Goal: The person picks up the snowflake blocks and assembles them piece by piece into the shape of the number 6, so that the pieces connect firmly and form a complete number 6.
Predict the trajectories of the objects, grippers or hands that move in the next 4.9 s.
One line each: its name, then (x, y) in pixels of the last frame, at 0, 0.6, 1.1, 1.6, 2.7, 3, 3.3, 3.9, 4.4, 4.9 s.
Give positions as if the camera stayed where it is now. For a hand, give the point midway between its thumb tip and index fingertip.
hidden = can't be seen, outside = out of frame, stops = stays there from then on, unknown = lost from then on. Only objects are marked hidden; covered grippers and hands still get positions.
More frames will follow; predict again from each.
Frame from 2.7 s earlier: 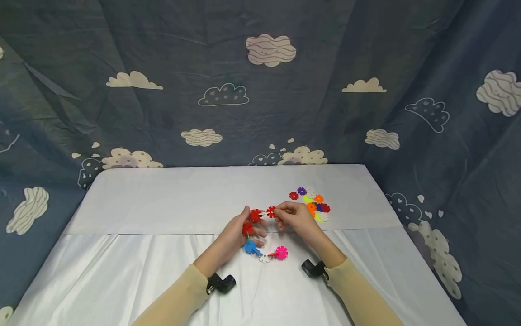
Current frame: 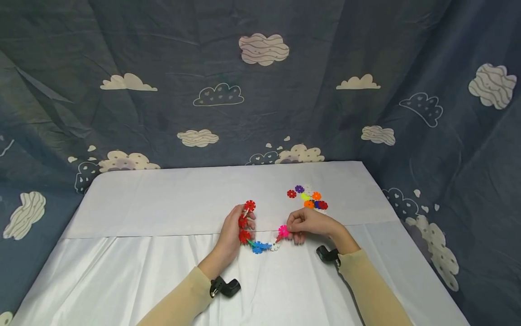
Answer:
red snowflake block: (291, 194) (291, 194) (291, 191) (268, 205) (261, 210) stops
purple snowflake block: (299, 189) (299, 189) (299, 189) (299, 189) (299, 189) (299, 189) (299, 189) (300, 188) (271, 206) (268, 205)
right hand: (294, 229) (296, 234) (297, 193) (279, 207) (270, 211) (270, 211) (269, 209) (305, 189) (281, 206) (278, 208)

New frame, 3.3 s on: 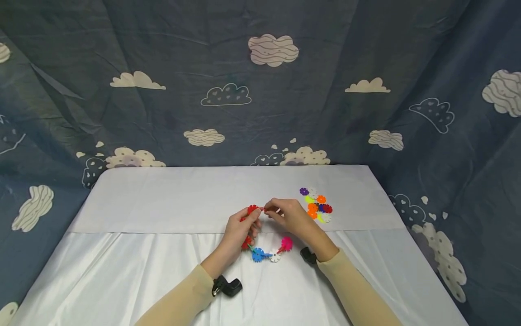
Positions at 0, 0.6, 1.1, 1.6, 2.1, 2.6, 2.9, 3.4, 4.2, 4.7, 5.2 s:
multicolored snowflake block chain: (258, 254) (258, 254) (258, 253) (258, 254) (259, 255) (262, 255) (264, 255) (267, 257) (272, 254) stops
red snowflake block: (252, 209) (252, 208) (252, 208) (252, 209) (253, 210) (259, 211) (257, 214) hidden hidden (248, 223) (247, 219)
purple snowflake block: (304, 191) (304, 191) (275, 208) (273, 207) (270, 210) (272, 206) (270, 208) (262, 207) (259, 207) stops
left hand: (269, 213) (266, 207) (268, 210) (268, 211) (268, 212) (269, 209) (268, 205) (269, 210) (263, 208) stops
right hand: (274, 210) (310, 192) (285, 208) (282, 210) (278, 212) (280, 208) (279, 210) (290, 215) (294, 223) (290, 222) unknown

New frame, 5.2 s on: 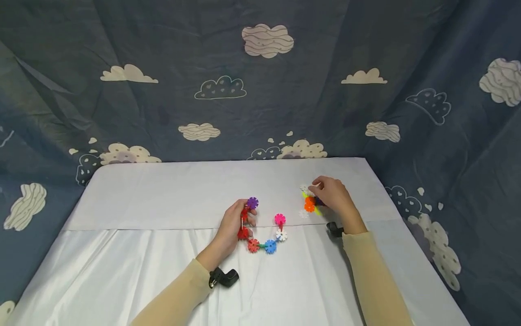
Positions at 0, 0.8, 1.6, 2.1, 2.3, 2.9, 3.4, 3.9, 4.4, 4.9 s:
white snowflake block: hidden (303, 192) (297, 212) (292, 212) (294, 210) (293, 208) (264, 203) (262, 204) stops

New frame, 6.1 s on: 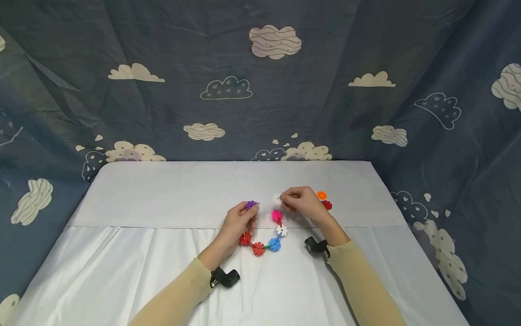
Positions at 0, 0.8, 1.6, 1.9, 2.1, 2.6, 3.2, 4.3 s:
white snowflake block: (278, 199) (268, 204) (264, 206) (263, 203) (265, 202) (265, 202) (267, 204) (265, 209)
right hand: (289, 198) (278, 203) (274, 203) (274, 202) (275, 201) stops

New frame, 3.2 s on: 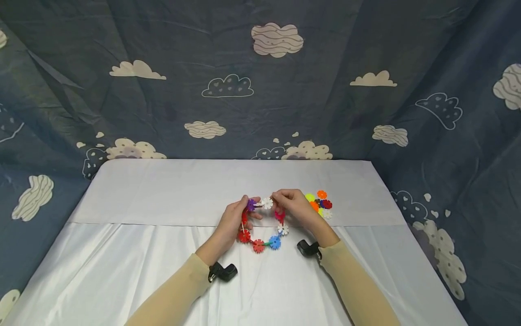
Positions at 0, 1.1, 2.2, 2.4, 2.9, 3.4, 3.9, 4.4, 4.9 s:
multicolored snowflake block chain: (274, 242) (270, 252) (270, 252) (270, 252) (271, 252) (272, 253) (272, 248) (271, 248) (271, 244)
yellow snowflake block: (310, 197) hidden (273, 211) (273, 211) (271, 211) (269, 211) (267, 208) stops
left hand: (262, 198) (270, 206) (269, 203) (268, 203) (270, 205) (268, 204) (267, 202) stops

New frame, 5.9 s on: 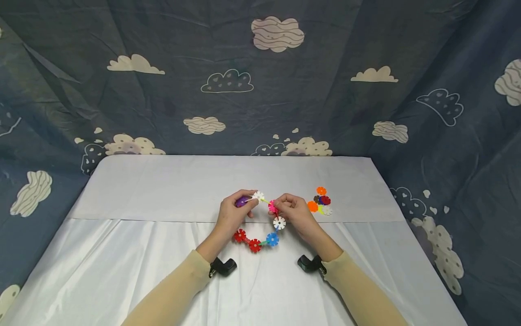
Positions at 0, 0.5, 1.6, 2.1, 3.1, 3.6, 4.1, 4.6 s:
multicolored snowflake block chain: (272, 239) (273, 240) (262, 245) (255, 246) (254, 249) (258, 255) (250, 265) (250, 268)
red snowflake block: hidden hidden (239, 211) (239, 209) (240, 211) (246, 215) (248, 220) (250, 222)
red snowflake block: hidden hidden (244, 205) (246, 205) (247, 207) (253, 212) (257, 218) (258, 221)
purple snowflake block: (242, 201) (242, 203) (250, 201) (254, 201) (255, 204) (260, 208) (265, 217) (266, 219)
white snowflake block: (250, 197) (250, 199) (258, 201) (262, 203) (262, 206) (269, 211) (272, 223) (273, 225)
white snowflake block: (259, 197) (258, 198) (267, 202) (269, 206) (270, 210) (277, 215) (278, 230) (280, 232)
yellow snowflake block: (265, 202) (264, 203) (271, 208) (273, 214) (273, 218) (280, 223) (280, 239) (281, 242)
orange snowflake block: (313, 206) (313, 206) (313, 206) (313, 206) (314, 206) (283, 193) (262, 206) (257, 212)
left hand: (266, 196) (265, 197) (249, 205) (249, 211) (250, 212) (252, 217) (256, 220) (257, 221)
right hand: (281, 203) (280, 203) (286, 214) (287, 220) (321, 207) (293, 194) (271, 205) (265, 212)

